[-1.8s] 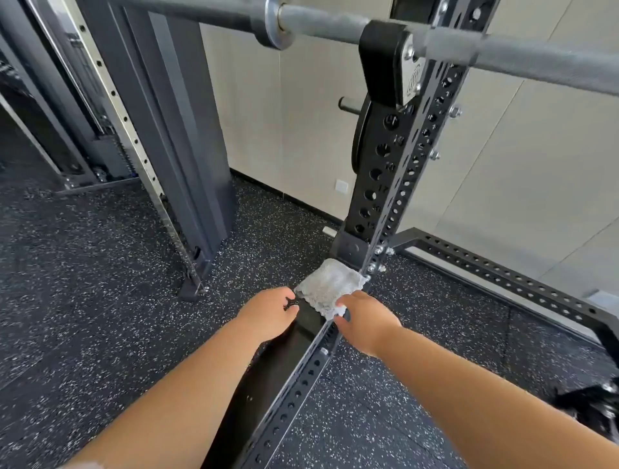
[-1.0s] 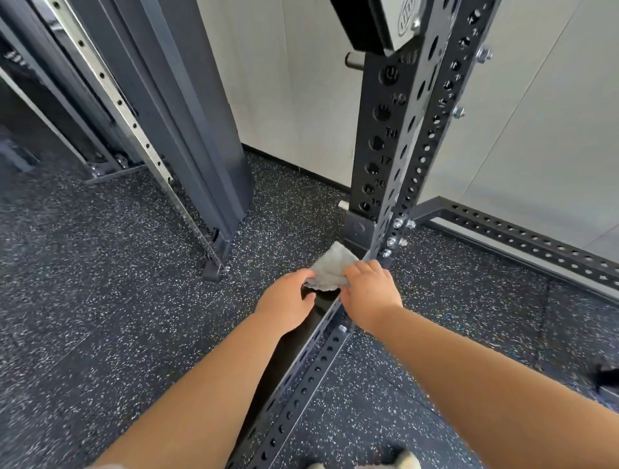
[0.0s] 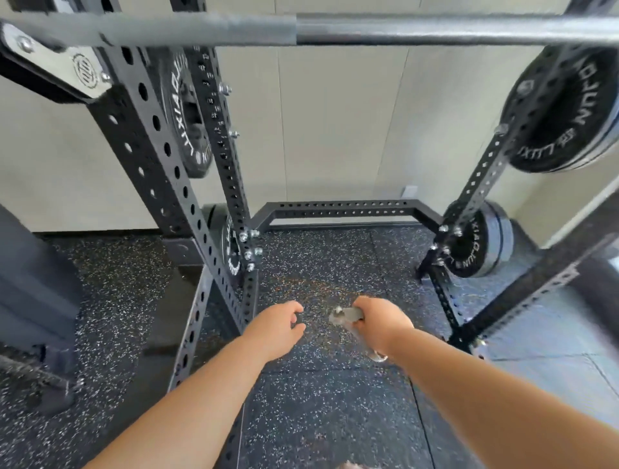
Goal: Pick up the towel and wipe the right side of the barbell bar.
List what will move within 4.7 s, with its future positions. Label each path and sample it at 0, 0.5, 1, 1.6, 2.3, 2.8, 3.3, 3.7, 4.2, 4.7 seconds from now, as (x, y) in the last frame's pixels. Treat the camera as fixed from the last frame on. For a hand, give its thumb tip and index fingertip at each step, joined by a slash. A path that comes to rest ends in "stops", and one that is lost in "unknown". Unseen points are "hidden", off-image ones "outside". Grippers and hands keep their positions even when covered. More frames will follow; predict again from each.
small gray towel: (354, 327) (477, 376) outside outside outside outside outside outside outside outside
left hand: (303, 322)/(302, 305) (403, 351)/(397, 338) (534, 376)/(522, 362) (554, 327)/(547, 318) outside outside outside outside outside outside
right hand: (356, 319)/(357, 321) (479, 361)/(477, 366) outside outside outside outside outside outside outside outside

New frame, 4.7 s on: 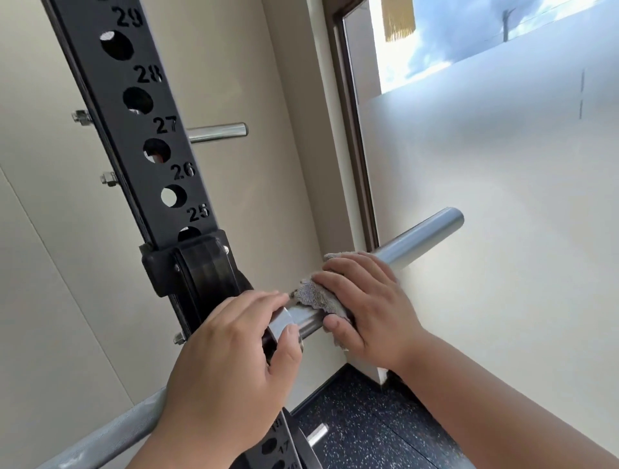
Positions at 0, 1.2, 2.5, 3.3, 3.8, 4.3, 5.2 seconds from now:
small gray towel: (324, 296) (373, 265) (330, 285) (334, 292) (395, 240) (396, 243) (385, 253)
left hand: (289, 324)/(293, 301) (302, 323)/(303, 295) (320, 327)/(301, 316) (358, 355)/(295, 314) (361, 333)/(321, 275) (364, 324)/(326, 263) (358, 303)/(335, 271)
right hand: (325, 308)/(319, 277) (389, 245)/(370, 243) (315, 325)/(306, 287) (331, 336)/(319, 291) (410, 235)/(392, 233) (408, 235)/(401, 231) (387, 255)/(389, 232)

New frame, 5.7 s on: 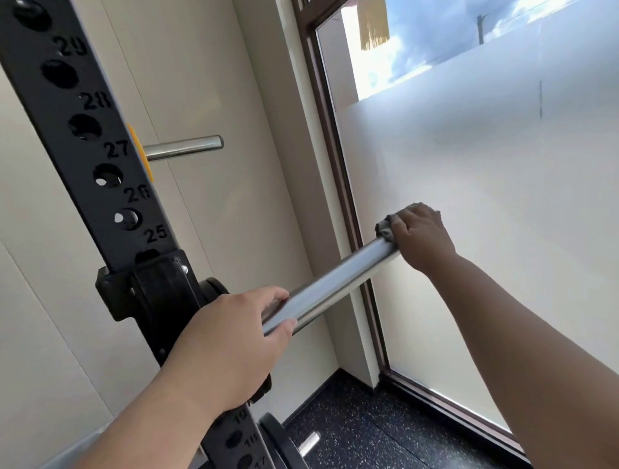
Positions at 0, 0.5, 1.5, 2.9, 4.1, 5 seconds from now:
small gray towel: (389, 228) (315, 295) (332, 278) (288, 315) (318, 294) (354, 261)
left hand: (297, 308)/(293, 281) (300, 308)/(291, 299) (290, 312)/(262, 327) (272, 322)/(245, 338) (299, 334)/(273, 275) (295, 324)/(284, 262)
right hand: (398, 219)/(389, 229) (317, 276)/(313, 279) (345, 266)/(331, 262) (293, 331)/(281, 304) (309, 294)/(301, 277) (361, 243)/(352, 249)

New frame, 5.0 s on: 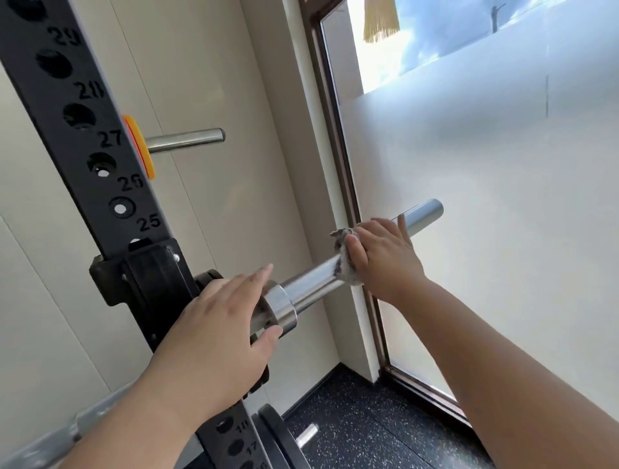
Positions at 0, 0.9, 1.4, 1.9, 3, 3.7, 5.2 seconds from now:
small gray towel: (347, 253) (371, 243) (381, 238) (403, 217) (301, 286) (416, 216) (322, 267)
left hand: (281, 311)/(272, 251) (295, 321)/(273, 261) (293, 322)/(274, 260) (286, 322)/(264, 255) (288, 327)/(276, 279) (288, 322)/(280, 265) (280, 326)/(269, 265)
right hand: (354, 235)/(346, 242) (375, 227)/(370, 233) (378, 227)/(372, 231) (407, 207)/(405, 209) (294, 288)/(288, 279) (417, 201)/(415, 198) (310, 283)/(322, 251)

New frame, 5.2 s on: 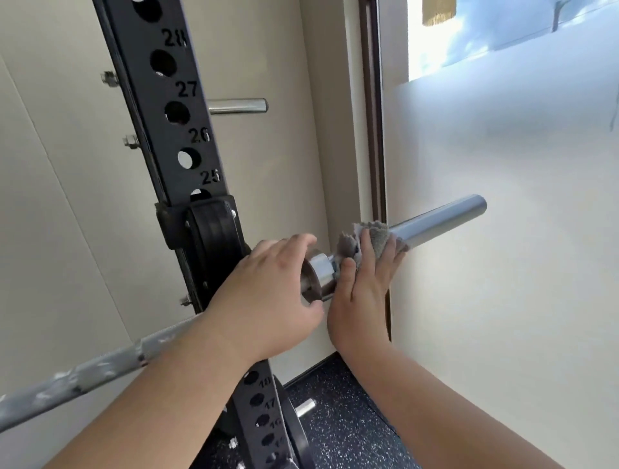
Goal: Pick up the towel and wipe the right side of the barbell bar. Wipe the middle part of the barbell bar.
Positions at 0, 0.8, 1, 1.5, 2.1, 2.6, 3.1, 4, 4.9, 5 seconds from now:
small gray towel: (366, 244) (293, 262) (283, 263) (296, 260) (243, 286) (10, 388) (23, 411) (21, 408) outside outside
left hand: (324, 292)/(319, 233) (256, 341)/(229, 319) (258, 336)/(234, 308) (257, 341)/(225, 306) (130, 451)/(142, 395) outside outside outside outside outside
right hand: (353, 258)/(367, 229) (303, 255)/(281, 259) (281, 269)/(279, 271) (296, 283)/(293, 269) (239, 276)/(253, 298) outside/(14, 382) outside/(70, 373) (5, 430)/(41, 385) outside outside

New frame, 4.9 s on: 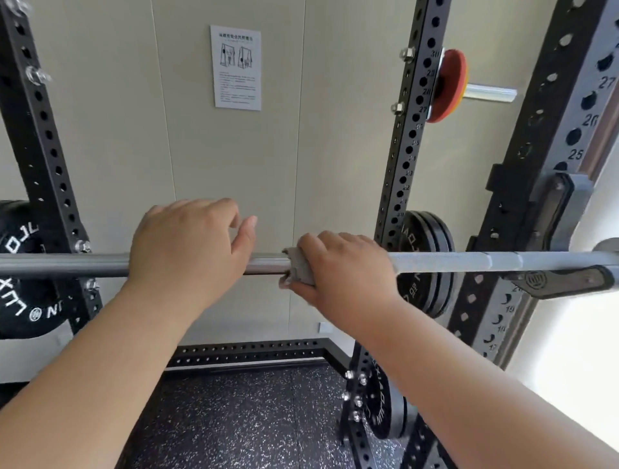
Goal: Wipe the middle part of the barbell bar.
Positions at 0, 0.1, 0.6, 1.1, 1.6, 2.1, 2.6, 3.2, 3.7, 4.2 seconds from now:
small gray towel: (300, 267) (281, 269) (238, 265) (257, 265) (114, 279) (95, 288) (135, 268) (43, 272) outside outside
left hand: (247, 216)/(229, 236) (225, 214)/(205, 239) (200, 225)/(186, 256) (101, 218)/(78, 254) (83, 221)/(78, 254) (80, 217)/(79, 251) (80, 216)/(93, 250) outside outside outside
right hand: (281, 283)/(310, 257) (267, 291)/(286, 252) (226, 280)/(252, 258) (241, 276)/(269, 260) (120, 294)/(132, 260) (92, 312)/(120, 270) (155, 279)/(159, 263) (46, 292)/(70, 266) outside outside

